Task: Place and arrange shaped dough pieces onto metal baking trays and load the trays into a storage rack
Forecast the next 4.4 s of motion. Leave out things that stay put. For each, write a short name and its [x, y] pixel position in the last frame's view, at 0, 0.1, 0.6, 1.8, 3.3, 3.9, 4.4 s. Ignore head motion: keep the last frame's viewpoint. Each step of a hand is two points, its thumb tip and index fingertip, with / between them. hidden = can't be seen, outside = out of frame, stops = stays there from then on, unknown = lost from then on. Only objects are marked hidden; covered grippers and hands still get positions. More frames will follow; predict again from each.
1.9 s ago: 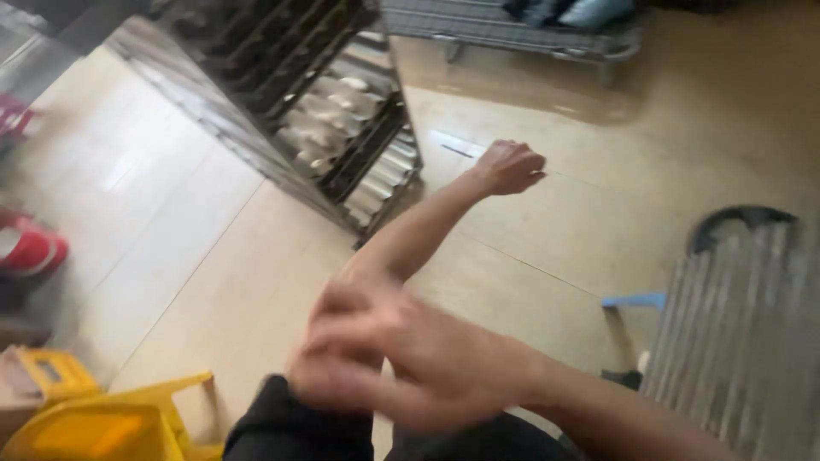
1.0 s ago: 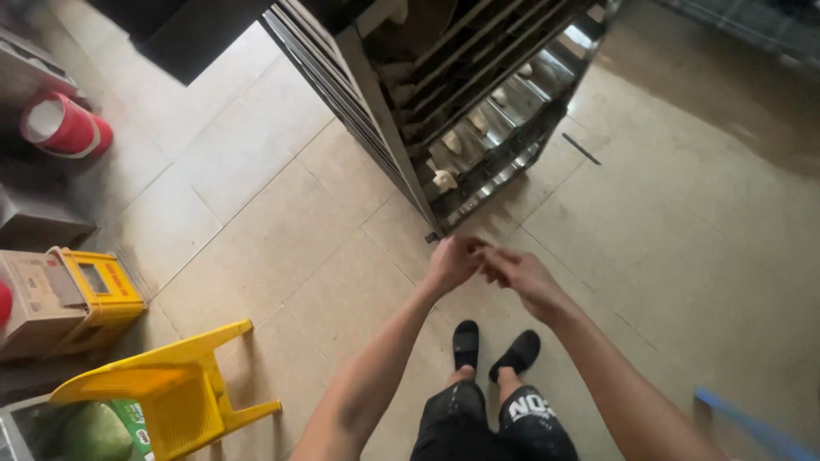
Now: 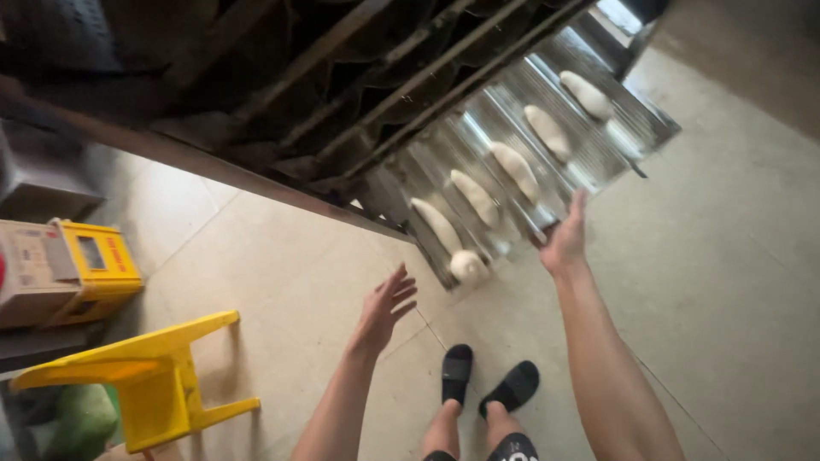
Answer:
perforated metal baguette tray: [512, 166] [525, 167] [617, 296] outside outside stops
coiled lump of dough: [468, 266] [498, 310] outside outside outside outside outside
oblong dough piece: hidden hidden [584, 97] outside outside stops
oblong dough piece: hidden hidden [533, 121] outside outside stops
oblong dough piece: hidden hidden [497, 152] outside outside stops
oblong dough piece: hidden hidden [455, 174] outside outside stops
oblong dough piece: hidden hidden [417, 201] [809, 324] outside stops
oblong dough piece: hidden [550, 56] [691, 207] outside outside stops
left hand: [401, 270]/[410, 273] [405, 259]/[417, 264] [467, 289]/[475, 289] [767, 448]/[776, 443] outside outside outside
right hand: [586, 190]/[555, 181] [632, 233]/[597, 221] [810, 451]/[782, 445] outside outside outside outside

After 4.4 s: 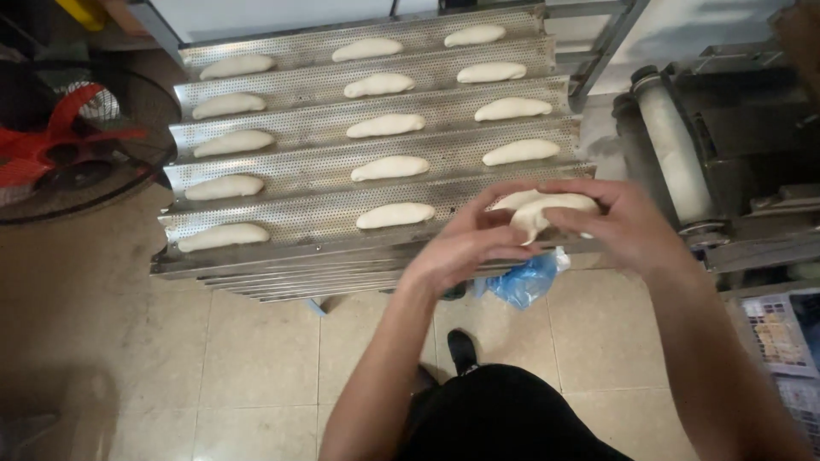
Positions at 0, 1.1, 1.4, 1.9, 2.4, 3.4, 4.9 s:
coiled lump of dough: [545, 209] [466, 205] [396, 214] [317, 318] outside outside outside
left hand: [527, 240]/[534, 194] [427, 238]/[423, 214] [365, 259]/[348, 227] [295, 377]/[281, 359] outside outside outside
right hand: [550, 220]/[539, 190] [492, 214]/[477, 186] [426, 212]/[402, 187] [337, 312]/[312, 312] outside outside outside

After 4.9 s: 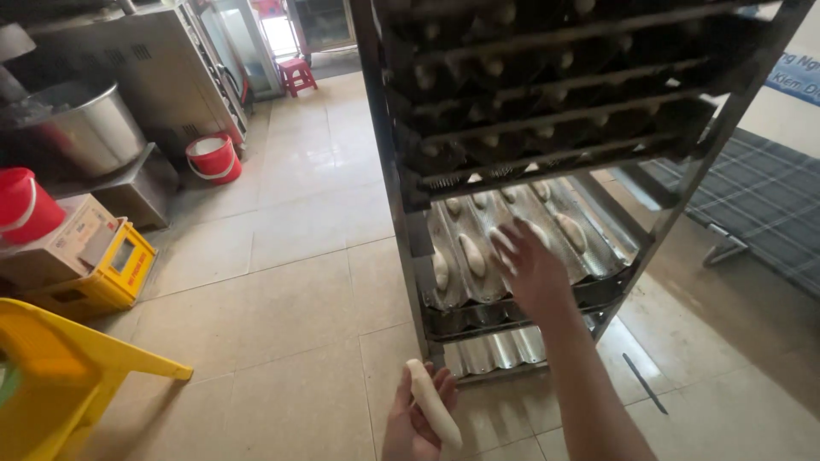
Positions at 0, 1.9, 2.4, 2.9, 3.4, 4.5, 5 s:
coiled lump of dough: [433, 403] [422, 460] outside [313, 431] [306, 432] outside outside
perforated metal baguette tray: [557, 164] [789, 383] [590, 173] [559, 169] [560, 183] hidden hidden
perforated metal baguette tray: [557, 128] [557, 128] [557, 128] [557, 128] [566, 146] outside [687, 187]
left hand: [408, 366]/[430, 366] [441, 363]/[459, 397] [261, 440]/[312, 451] [296, 363]/[345, 373] [277, 349]/[343, 357] outside [333, 377]/[373, 376]

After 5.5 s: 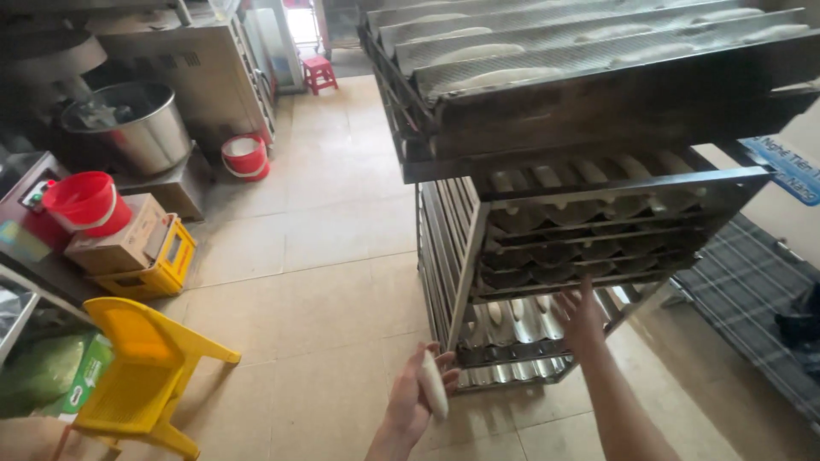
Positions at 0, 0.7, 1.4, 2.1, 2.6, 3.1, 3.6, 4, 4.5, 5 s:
coiled lump of dough: [433, 383] [347, 385] [109, 352] [51, 67] hidden hidden hidden hidden hidden hidden
left hand: [422, 346]/[438, 346] [315, 372]/[329, 369] [77, 362]/[79, 357] unknown
right hand: [582, 276]/[569, 290] [359, 386]/[356, 377] [118, 349]/[111, 341] [65, 103]/[74, 103] outside outside unknown

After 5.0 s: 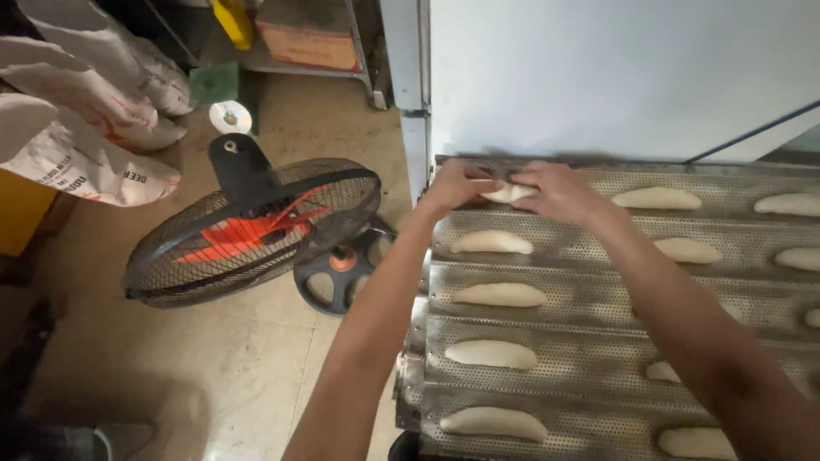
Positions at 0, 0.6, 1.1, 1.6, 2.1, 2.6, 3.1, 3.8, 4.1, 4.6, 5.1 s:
oblong dough piece: [507, 191] [503, 193] [486, 191] [497, 192] stops
oblong dough piece: [500, 295] [500, 295] [500, 295] [500, 295] [500, 295] [500, 295] [475, 290] [502, 291] [505, 294] [497, 298] [497, 298]
left hand: [502, 184]/[495, 179] [478, 192]/[467, 181] [455, 186]/[448, 177] [488, 228]/[479, 230] [467, 228]/[467, 216] [459, 240]/[458, 231] [469, 272]/[467, 276] [481, 283]/[476, 275] [466, 293]/[452, 280] [451, 310]/[445, 300] [490, 359]/[480, 341]
right hand: [512, 207]/[509, 185] [527, 201]/[527, 183] [510, 218]/[508, 207] [495, 256]/[494, 229] [523, 249]/[516, 229] [545, 255]/[540, 240] [471, 311]/[470, 298] [538, 305]/[530, 283] [549, 308]/[545, 294] [492, 361]/[472, 341] [507, 374]/[500, 345]

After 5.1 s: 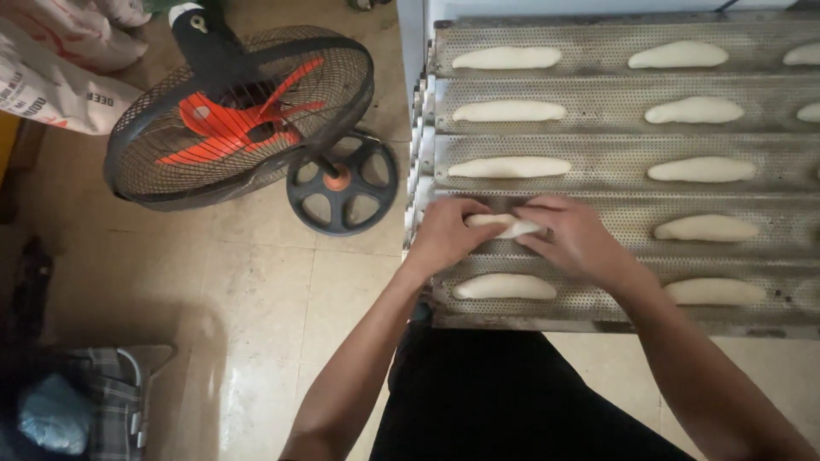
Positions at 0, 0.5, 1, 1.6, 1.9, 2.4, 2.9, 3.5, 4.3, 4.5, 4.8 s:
oblong dough piece: [678, 55] [678, 55] [678, 55] [678, 55] [678, 55] [678, 55] [678, 55] [649, 62] [710, 32] [707, 49] [683, 60]
left hand: [504, 220]/[492, 209] [461, 218]/[458, 207] [461, 221]/[455, 214] [492, 273]/[485, 279] [494, 289]/[492, 270] [463, 286]/[460, 271] [471, 284]/[454, 264] [646, 67]/[622, 64] [720, 15]/[695, 12] [688, 33]/[666, 35] [640, 59]/[623, 50]
right hand: [519, 241]/[511, 215] [559, 227]/[559, 210] [564, 229]/[562, 217] [478, 316]/[480, 292] [520, 301]/[516, 270] [544, 301]/[543, 279] [570, 301]/[562, 281] [661, 65]/[651, 47] [743, 39]/[729, 14] [740, 55]/[735, 34] [733, 63]/[730, 43]

